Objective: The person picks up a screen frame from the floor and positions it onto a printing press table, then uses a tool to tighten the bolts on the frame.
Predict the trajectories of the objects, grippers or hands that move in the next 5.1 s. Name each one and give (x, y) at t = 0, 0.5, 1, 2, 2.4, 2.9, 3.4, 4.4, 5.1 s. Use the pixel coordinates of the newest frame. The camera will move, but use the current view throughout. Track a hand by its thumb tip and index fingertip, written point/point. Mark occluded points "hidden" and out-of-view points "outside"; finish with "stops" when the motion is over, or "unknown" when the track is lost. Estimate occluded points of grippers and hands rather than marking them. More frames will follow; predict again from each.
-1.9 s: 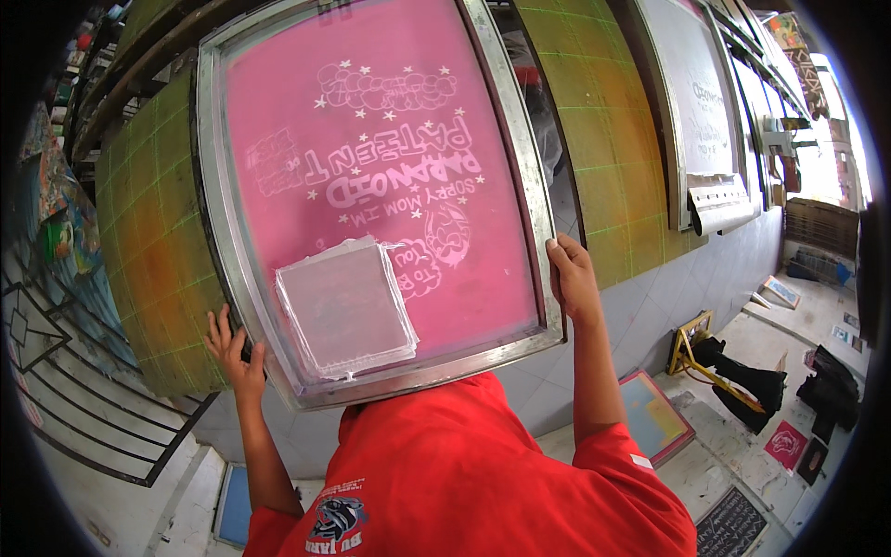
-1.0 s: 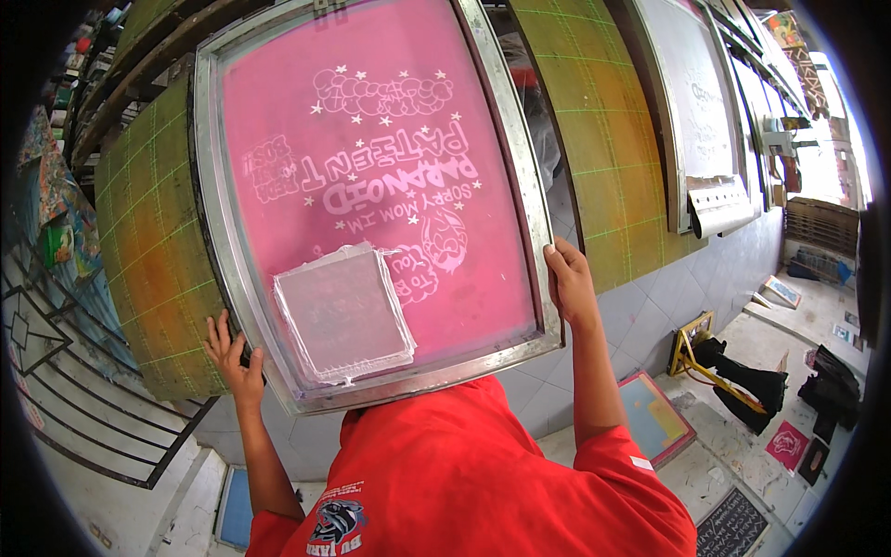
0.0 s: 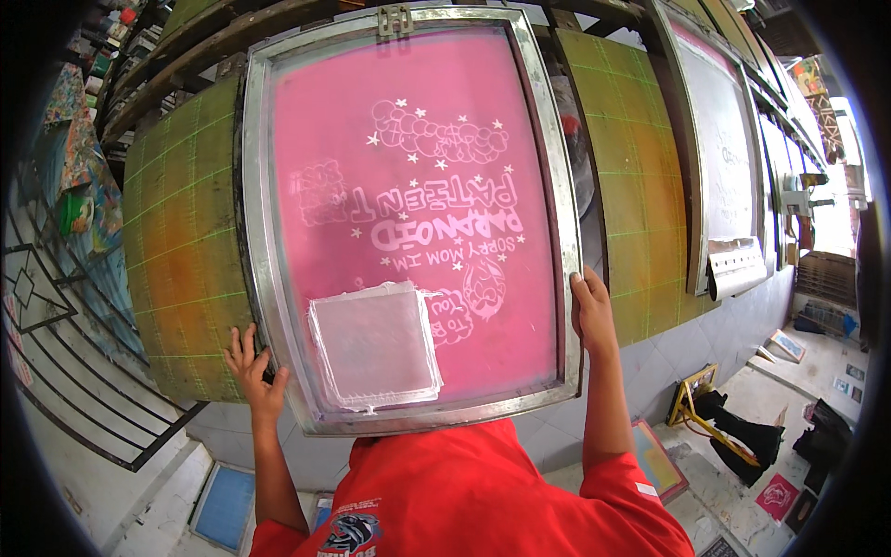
pink screen printing frame: (411, 226) (413, 224) (416, 222) (413, 224) (414, 223) (415, 219) (412, 210) (421, 203) (410, 216)
left hand: (287, 364)/(273, 354) (289, 365)/(274, 358) (290, 365)/(276, 359) (291, 366)/(278, 361) (288, 366)/(275, 355) (291, 363)/(277, 356) (290, 357)/(277, 343) (290, 337)/(277, 317) (277, 345)/(264, 327)
right hand: (574, 275)/(563, 268) (577, 275)/(564, 266) (578, 278)/(566, 269) (578, 281)/(566, 272) (574, 282)/(563, 271) (574, 276)/(563, 268) (567, 263)/(558, 267) (584, 340)/(578, 329) (569, 327)/(564, 314)

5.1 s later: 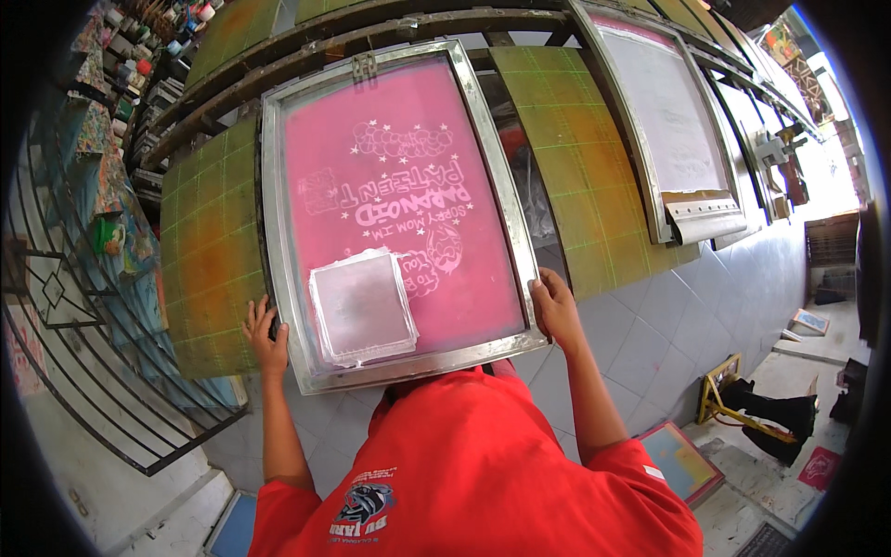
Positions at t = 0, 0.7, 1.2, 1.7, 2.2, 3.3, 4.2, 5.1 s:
pink screen printing frame: (397, 216) (395, 208) (401, 203) (381, 206) (381, 206) (381, 206) (381, 206) (399, 200)
dark metal wrench: hidden hidden hidden hidden (766, 200) (779, 213) (619, 273) (544, 161)
left hand: (287, 321)/(278, 309) (257, 322)/(261, 302) (334, 317)/(338, 275) (620, 345)/(614, 342) (568, 335)/(560, 340) (610, 433)/(606, 433) (474, 471)/(455, 461) (293, 192)/(284, 194)
right hand: (535, 284)/(533, 277) (597, 319)/(601, 307) (661, 343)/(657, 340) (753, 276)/(749, 273) (767, 222)/(770, 216) (770, 208)/(768, 209) (612, 277)/(606, 282) (541, 165)/(535, 173)

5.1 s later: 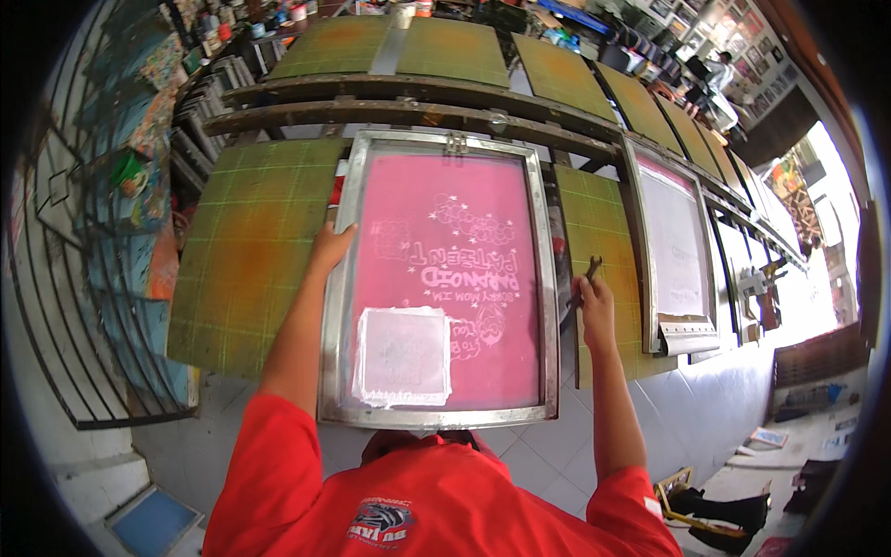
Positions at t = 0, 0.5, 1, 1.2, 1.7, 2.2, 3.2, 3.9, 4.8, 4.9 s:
dark metal wrench: (590, 274) (573, 145) (542, 124) hidden hidden hidden hidden (581, 189) (599, 204) (599, 204)
left hand: (355, 228)/(341, 225) (343, 230)/(337, 240) (340, 232)/(332, 243) (341, 232)/(337, 243) (344, 232)/(342, 241) (343, 232)/(341, 242) stops
right hand: (583, 277)/(576, 282) (559, 147)/(558, 147) (535, 128)/(537, 127) (545, 137)/(546, 135) (539, 139)/(537, 137) (538, 139)/(536, 134) (539, 142)/(539, 142) (586, 194)/(585, 187) (524, 146)/(532, 154) (523, 145)/(529, 154)

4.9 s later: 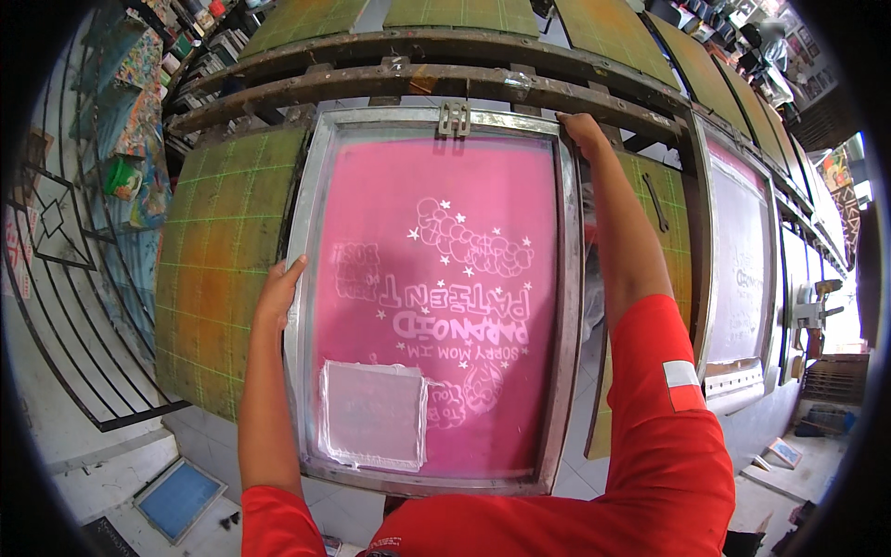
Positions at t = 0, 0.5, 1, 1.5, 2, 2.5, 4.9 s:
pink screen printing frame: (434, 301) (433, 299) (432, 297) (432, 297) (430, 298) (429, 296) (146, 231)
right hand: (554, 113)/(564, 123) (550, 111)/(564, 125) (552, 114)/(563, 127) (551, 115)/(559, 124) (550, 114)/(555, 123) (550, 108)/(554, 121) (363, 417)/(361, 403)

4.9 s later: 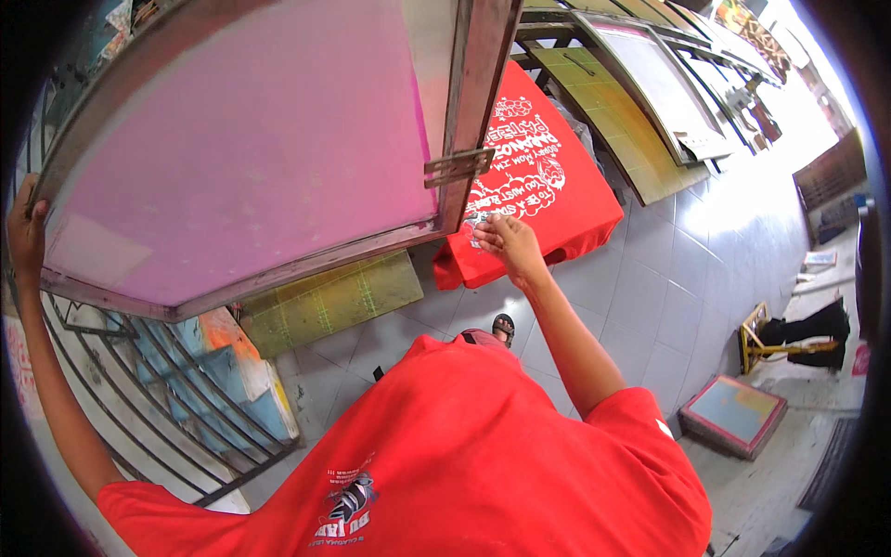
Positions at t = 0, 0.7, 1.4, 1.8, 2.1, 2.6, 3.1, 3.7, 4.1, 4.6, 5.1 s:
pink screen printing frame: (265, 146) (278, 179) (288, 199) (282, 250) (335, 290) (276, 315) (223, 330) (227, 295) (252, 301) (272, 291) (275, 292)
left hand: (43, 205)/(38, 183) (84, 198)/(81, 173) (87, 222)/(81, 183) (129, 211)/(141, 150) (271, 220)/(221, 155) (318, 231)/(230, 176) (343, 227)/(238, 179) (338, 186)/(241, 157) (337, 177)/(244, 151) (331, 173)/(267, 116) (334, 171)/(264, 117)
right hand: (491, 215)/(481, 219) (477, 281)/(470, 284) (475, 298)/(476, 303) (466, 303)/(471, 296) (461, 307)/(464, 300) (467, 301)/(471, 297) (471, 305)/(474, 297) (468, 305)/(474, 302) stops

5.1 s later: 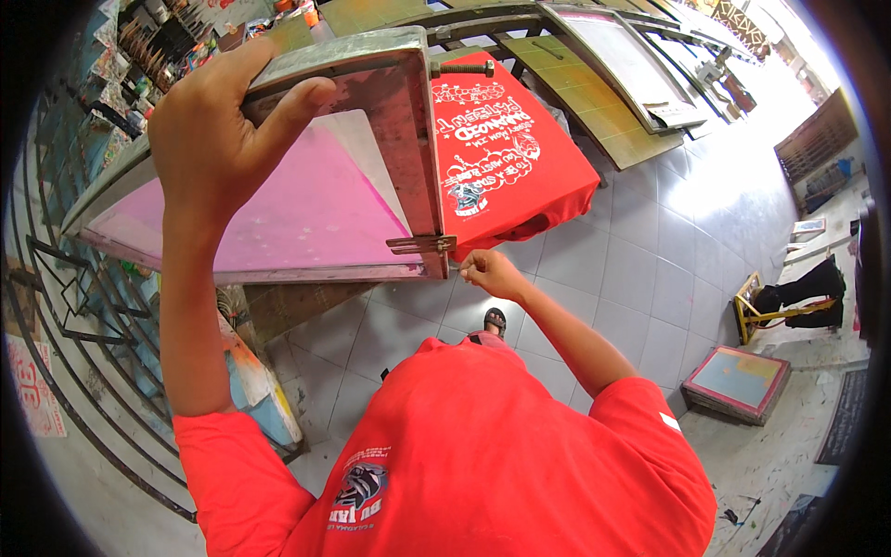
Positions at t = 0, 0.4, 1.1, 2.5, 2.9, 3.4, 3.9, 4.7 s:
pink screen printing frame: (285, 195) (305, 191) (292, 216) (322, 174) (318, 190) (306, 182) (310, 158) (230, 208)
dark metal wrench: (547, 50) (547, 50) (547, 50) (547, 50) (547, 50) (546, 51) (559, 55) outside
small metal bolt: (459, 266) (496, 250) (485, 219) (560, 153) (568, 89) hidden hidden hidden
left hand: (342, 86)/(286, 63) (318, 80)/(271, 73) (350, 92)/(297, 72) (323, 103)/(249, 99) (192, 159)/(178, 176) (199, 177)/(183, 176) (200, 91)/(197, 142) (381, 27)/(293, 62)
right hand: (465, 276)/(468, 272) (497, 249)/(495, 249) (496, 213)/(487, 202) (557, 150)/(556, 153) (568, 89)/(572, 91) (555, 65)/(557, 63) (563, 58)/(566, 61) outside

